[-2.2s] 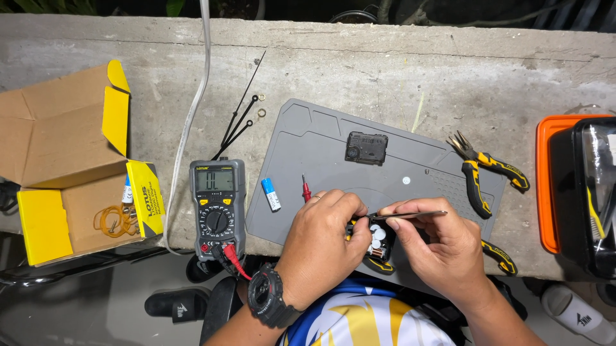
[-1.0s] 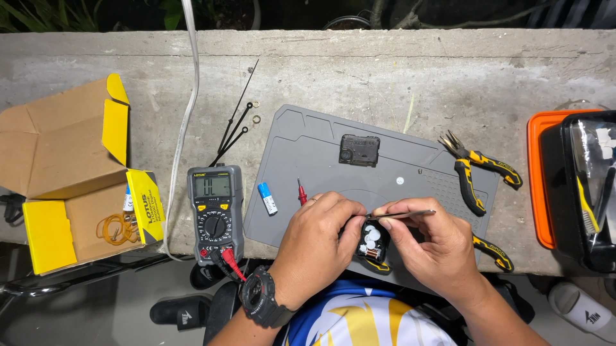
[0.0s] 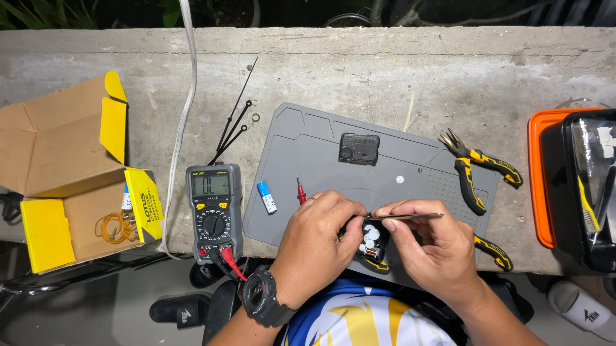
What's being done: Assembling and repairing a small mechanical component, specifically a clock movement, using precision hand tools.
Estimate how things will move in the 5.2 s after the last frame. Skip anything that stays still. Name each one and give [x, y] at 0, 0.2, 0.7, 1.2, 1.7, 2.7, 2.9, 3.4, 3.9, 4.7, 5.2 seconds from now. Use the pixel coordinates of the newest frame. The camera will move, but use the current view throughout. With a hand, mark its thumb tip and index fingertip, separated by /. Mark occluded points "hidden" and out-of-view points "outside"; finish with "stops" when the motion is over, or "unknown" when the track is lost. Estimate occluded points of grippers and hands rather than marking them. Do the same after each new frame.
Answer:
metal tweezers: [406, 215] [405, 216] [403, 215] [404, 216] [400, 222] [403, 219] [402, 220] [394, 227] [390, 226] [405, 221] [406, 220]
right hand: [390, 223]/[397, 214] [388, 222]/[395, 213] [387, 222]/[394, 212] [387, 223]/[395, 213] [384, 226]/[392, 217] [388, 224]/[397, 214] [388, 224]/[396, 214] [377, 230]/[384, 222] [375, 228]/[381, 220] [391, 224]/[399, 216] [392, 224]/[399, 214]

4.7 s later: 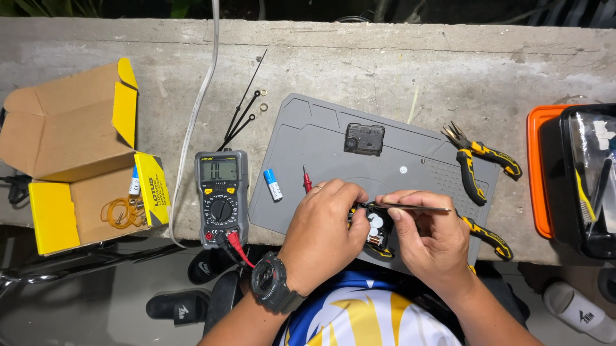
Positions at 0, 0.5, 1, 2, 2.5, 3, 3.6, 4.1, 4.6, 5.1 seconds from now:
metal tweezers: [410, 207] [411, 206] [411, 206] [411, 206] [407, 199] [404, 195] [397, 206] [401, 203] [442, 176] [447, 154]
tiny metal contact clip: hidden hidden hidden hidden hidden hidden hidden hidden [405, 182] [416, 168]
left hand: [357, 212]/[363, 204] [364, 208]/[365, 203] [365, 213]/[364, 200] [356, 211]/[367, 202] [353, 245]/[365, 202] [362, 250]/[365, 210] [363, 248]/[359, 217] [363, 250]/[365, 209] [356, 248]/[363, 209] [356, 251]/[365, 201]
right hand: [396, 210]/[404, 201] [397, 209]/[404, 199] [396, 210]/[404, 200] [396, 209]/[405, 200] [392, 206]/[397, 197] [393, 204]/[394, 195] [386, 210]/[387, 202] [391, 209]/[393, 201] [421, 183]/[426, 176] [435, 163]/[436, 158]

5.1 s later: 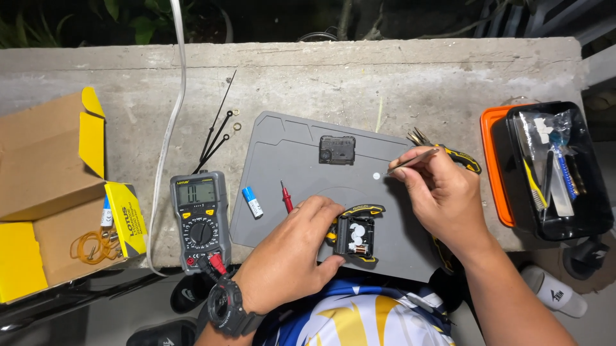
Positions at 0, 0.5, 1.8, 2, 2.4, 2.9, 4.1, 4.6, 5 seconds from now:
black clock movement with white gears: [356, 236] [356, 236] [305, 212] [300, 208] [354, 216] [361, 211] [309, 188] [335, 192] [351, 204]
metal tweezers: [413, 160] [412, 156] hidden hidden hidden [434, 114] hidden hidden [417, 210]
yellow and black combination pliers: [343, 235] [343, 235] [339, 238] [351, 230] [418, 105] [405, 99] stops
left hand: [339, 260]/[343, 211] [344, 259]/[346, 213] [304, 241]/[284, 196] [304, 237]/[280, 195] [352, 243]/[337, 202] [359, 234]/[343, 197] [320, 213]/[288, 181] [336, 217]/[317, 179] [345, 226]/[334, 183]
right hand: [403, 169]/[404, 164] [406, 165]/[403, 154] [345, 252]/[341, 212] [356, 249]/[349, 210] [413, 120]/[422, 86] [428, 127]/[427, 111] [385, 247]/[356, 209] [400, 253]/[369, 235] [419, 219]/[399, 225]

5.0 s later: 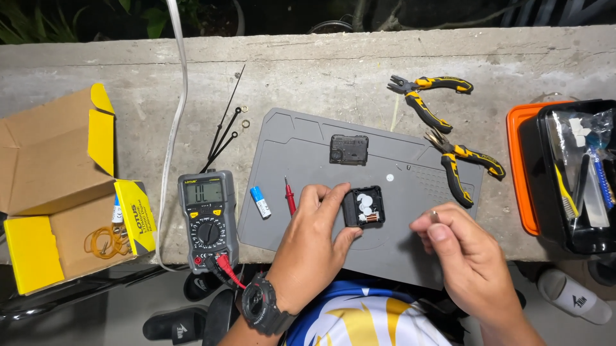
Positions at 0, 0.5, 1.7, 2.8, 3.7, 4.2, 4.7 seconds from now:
black clock movement with white gears: [364, 207] [359, 208] [368, 211] [385, 229] stops
metal tweezers: [434, 216] [422, 220] [437, 224] [402, 202] [398, 201] [395, 204] [391, 202]
left hand: [357, 230]/[346, 185] [351, 231]/[342, 187] [364, 239]/[352, 198] [382, 260]/[370, 206] [385, 264]/[372, 207] [381, 264]/[372, 210] [379, 264]/[368, 209]
right hand: [436, 226]/[414, 230] [438, 221]/[420, 218] [416, 226]/[412, 210] [390, 226]/[384, 224] [391, 228]/[377, 228] [386, 231]/[378, 233] [385, 230]/[377, 230]

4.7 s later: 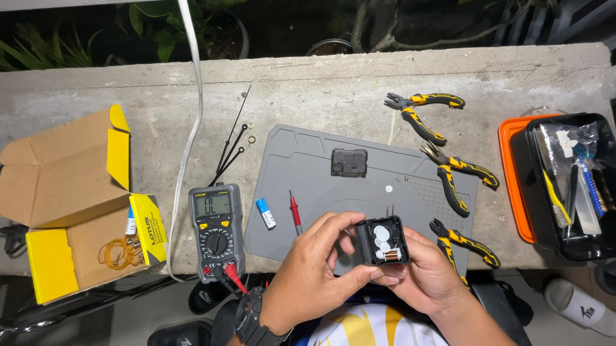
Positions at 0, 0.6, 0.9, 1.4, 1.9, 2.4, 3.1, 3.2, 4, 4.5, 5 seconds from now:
black clock movement with white gears: [383, 240] [373, 236] [372, 238] [367, 233] [361, 226] [361, 240] [363, 233] [365, 233] [357, 231] stops
metal tweezers: [390, 211] [384, 206] [383, 208] [390, 209] [410, 213] [400, 210] [404, 226] [400, 228] [399, 244] [390, 245] [390, 245]
left hand: [377, 270]/[366, 217] [372, 265]/[353, 216] [375, 269]/[350, 226] [366, 262]/[339, 228] [374, 260]/[335, 221] [363, 268]/[357, 212] [379, 260]/[350, 218] [380, 260]/[350, 219] [372, 255]/[342, 216] [361, 248]/[344, 218] [363, 247]/[343, 219]
right hand: [384, 238]/[377, 239] [378, 233]/[366, 233] [377, 236]/[365, 233] [381, 232]/[375, 225] [391, 223]/[383, 220] [386, 222]/[378, 228] [405, 233]/[391, 217] [399, 234]/[389, 220] [380, 243]/[377, 240] [378, 242]/[373, 244] [380, 243]/[374, 244]

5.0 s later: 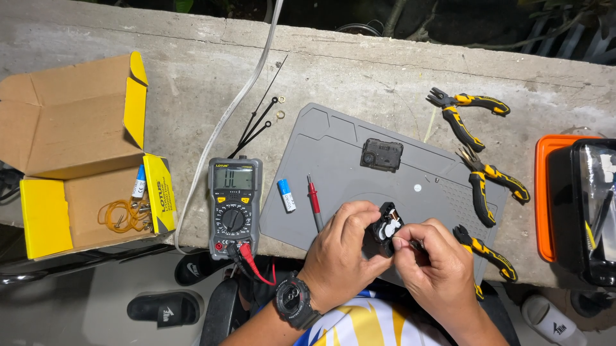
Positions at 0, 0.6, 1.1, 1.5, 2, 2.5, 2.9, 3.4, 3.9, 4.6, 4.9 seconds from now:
black clock movement with white gears: [384, 228] [391, 229] [393, 231] [395, 231] [391, 230] [390, 228] [389, 227] [394, 222] stops
metal tweezers: [417, 246] [438, 238] [442, 242] [448, 247] [444, 247] [444, 249] [441, 242] [446, 239] stops
left hand: [390, 244]/[376, 213] [409, 261]/[378, 209] [408, 265]/[384, 209] [407, 261]/[382, 204] [400, 252]/[384, 206] [397, 248]/[382, 199] [398, 250]/[382, 205] [391, 253]/[383, 200] [391, 251]/[385, 203] [396, 254]/[383, 199] [399, 255]/[384, 199]
right hand: [406, 243]/[401, 243] [423, 234]/[420, 232] [422, 240]/[418, 229] [424, 244]/[422, 232] [420, 244]/[419, 233] [420, 246]/[419, 233] [419, 241]/[419, 228] [424, 237]/[422, 225] [422, 235]/[422, 224] [427, 234]/[423, 222] [429, 234]/[425, 223]

